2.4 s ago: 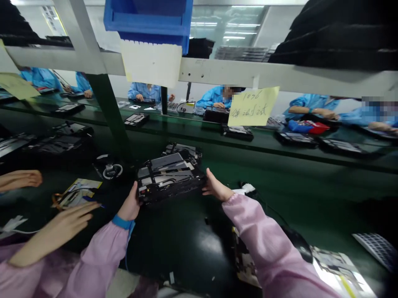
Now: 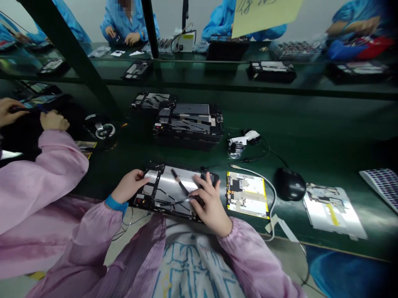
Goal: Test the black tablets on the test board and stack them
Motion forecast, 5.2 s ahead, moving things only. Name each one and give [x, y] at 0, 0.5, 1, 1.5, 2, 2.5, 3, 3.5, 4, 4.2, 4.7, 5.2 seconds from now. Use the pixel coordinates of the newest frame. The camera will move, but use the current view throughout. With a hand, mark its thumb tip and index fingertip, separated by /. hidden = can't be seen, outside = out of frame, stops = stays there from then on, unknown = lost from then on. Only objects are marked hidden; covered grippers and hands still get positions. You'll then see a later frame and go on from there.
black tablet: [176, 192] [168, 183] [185, 197] [182, 188] [188, 181] stops
clear protective film: hidden hidden [186, 194] [183, 187] hidden hidden hidden hidden hidden hidden hidden hidden
left hand: [152, 179]/[144, 178] [129, 179]/[126, 175] [143, 188]/[137, 163] [161, 170]/[157, 161] [237, 187]/[238, 184] [229, 177]/[224, 182] [229, 177]/[223, 182] [228, 178]/[223, 183] [231, 178]/[226, 183] [230, 178]/[226, 183] [239, 178]/[236, 180] [235, 187]/[236, 188]
right hand: [193, 199]/[190, 198] [224, 201]/[205, 199] [233, 187]/[219, 174] [249, 182]/[238, 181] [248, 187]/[243, 186] [240, 193]/[235, 185] [240, 193]/[235, 185] [241, 193]/[236, 185] [240, 194]/[233, 183] [241, 195]/[232, 183] [257, 196]/[249, 188] [258, 192]/[256, 195]

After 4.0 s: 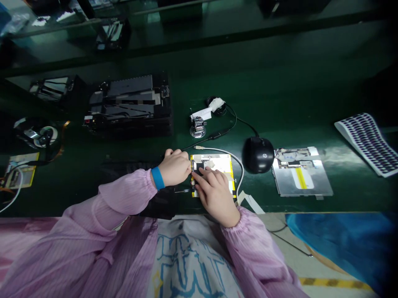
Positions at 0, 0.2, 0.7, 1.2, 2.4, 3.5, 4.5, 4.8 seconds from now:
black tablet: [137, 187] [137, 187] [137, 187] [137, 187] [137, 187] [134, 188] [129, 191] [126, 194]
clear protective film: hidden hidden hidden hidden hidden [134, 188] [128, 191] [126, 194]
left hand: [189, 168]/[186, 174] [189, 168]/[186, 174] [193, 168]/[192, 170] [189, 179]/[191, 180] [185, 177]/[185, 182] [115, 162]/[108, 158] [89, 163]/[104, 163] [87, 166]/[106, 165]
right hand: [198, 184]/[191, 173] [199, 185]/[190, 173] [211, 185]/[205, 177] [212, 181]/[210, 184] [200, 190]/[197, 178] [198, 180]/[203, 166] [139, 230]/[133, 210] [134, 213]/[138, 181]

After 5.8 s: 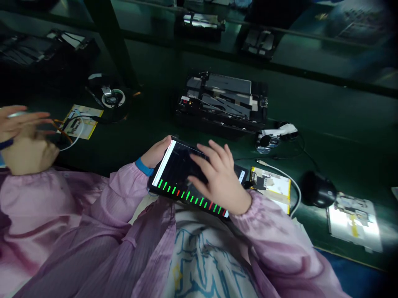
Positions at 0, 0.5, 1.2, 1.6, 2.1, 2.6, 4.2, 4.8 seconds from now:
clear protective film: [196, 177] [197, 177] [269, 238] [212, 200] [219, 197] [256, 175] [199, 205] [199, 173]
right hand: [189, 177]/[189, 157] [177, 140]/[175, 143] [325, 194]/[326, 199] [228, 261]/[219, 235] [219, 266]/[201, 243] [326, 105]/[295, 119] [161, 274]/[148, 229] [194, 187]/[190, 172]

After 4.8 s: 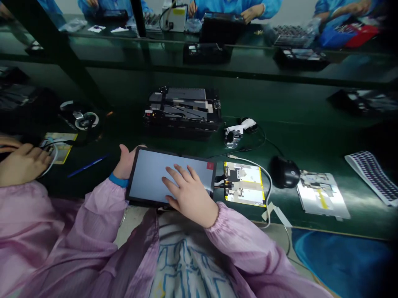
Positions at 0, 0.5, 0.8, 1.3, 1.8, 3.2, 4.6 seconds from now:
white USB cable: [266, 171] [266, 171] [266, 171] [266, 171] [266, 171] [235, 156] [276, 189]
left hand: [120, 138]/[146, 151] [122, 138]/[146, 152] [124, 136]/[147, 153] [126, 137]/[148, 154] [126, 135]/[148, 152] [128, 141]/[145, 152] unknown
right hand: [168, 194]/[163, 180] [209, 198]/[216, 174] [208, 202]/[215, 173] [210, 206]/[209, 175] [245, 184]/[253, 163] [236, 158]/[236, 156] [221, 184]/[215, 184]

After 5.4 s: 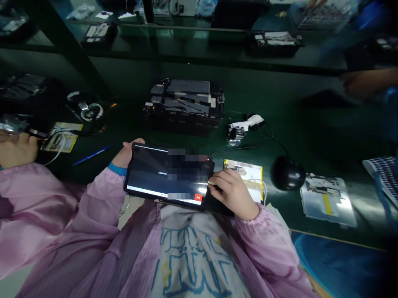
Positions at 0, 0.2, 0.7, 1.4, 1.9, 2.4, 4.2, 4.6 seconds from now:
white USB cable: [262, 185] [262, 184] [262, 183] [269, 173] [267, 173] stops
thin black cable: [247, 148] [247, 148] [247, 148] [247, 148] [262, 143] [262, 148] [250, 148] [238, 150]
left hand: [124, 142]/[143, 148] [125, 142]/[143, 149] [123, 142]/[141, 148] [121, 140]/[140, 147] [122, 139]/[140, 145] [126, 137]/[141, 145] [123, 135]/[143, 140] [120, 137]/[146, 138]
right hand: [210, 184]/[207, 185] [210, 184]/[208, 186] [212, 182]/[210, 186] [229, 159]/[226, 160] [215, 150]/[212, 149] [214, 177]/[215, 174] [211, 176]/[208, 173] [211, 178]/[207, 176]

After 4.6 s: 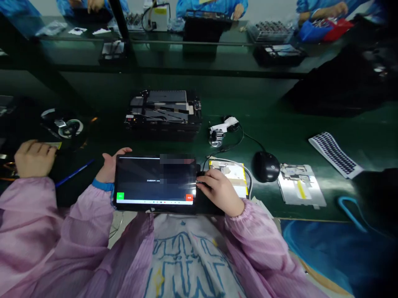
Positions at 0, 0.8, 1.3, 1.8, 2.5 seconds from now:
thin black cable: [218, 154] [222, 143] [217, 156] stops
left hand: [103, 154]/[131, 151] [108, 156]/[133, 152] [109, 154]/[135, 154] [110, 156]/[134, 154] [111, 148]/[135, 154]
right hand: [198, 183]/[194, 181] [206, 157]/[206, 149] [122, 239]/[109, 215] [219, 175]/[212, 169] [175, 215]/[163, 204]

